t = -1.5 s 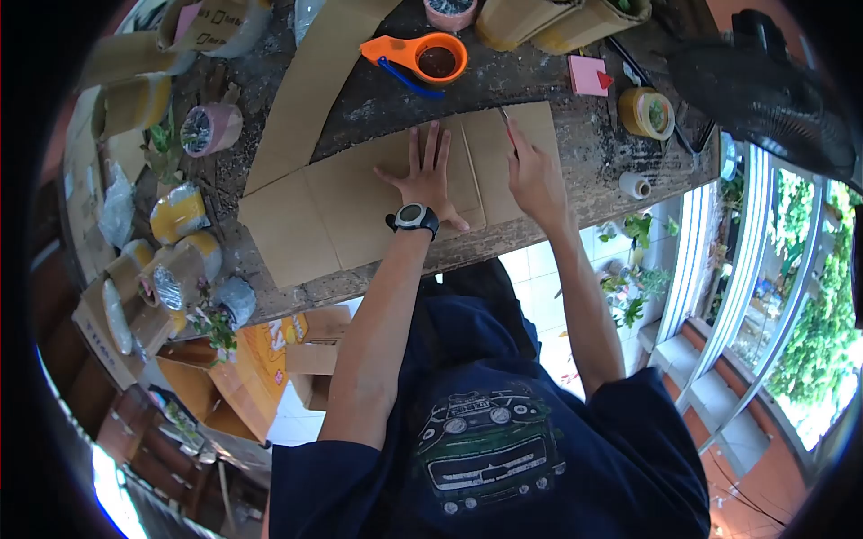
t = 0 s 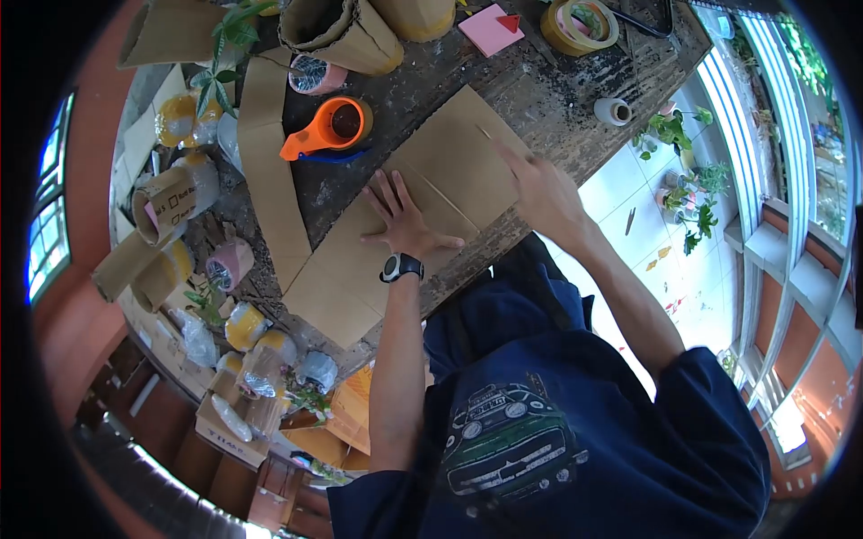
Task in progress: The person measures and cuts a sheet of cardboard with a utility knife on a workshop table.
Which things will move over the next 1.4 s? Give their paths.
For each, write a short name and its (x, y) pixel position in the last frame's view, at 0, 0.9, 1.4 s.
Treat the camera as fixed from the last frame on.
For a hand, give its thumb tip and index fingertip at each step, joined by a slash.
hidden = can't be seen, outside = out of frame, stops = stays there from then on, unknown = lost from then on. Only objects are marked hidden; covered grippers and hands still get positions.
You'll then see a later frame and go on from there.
utility knife: (496, 146) (568, 210) (512, 135)
right hand: (514, 185)/(497, 138) (572, 227)/(555, 188) (525, 156)/(506, 115)

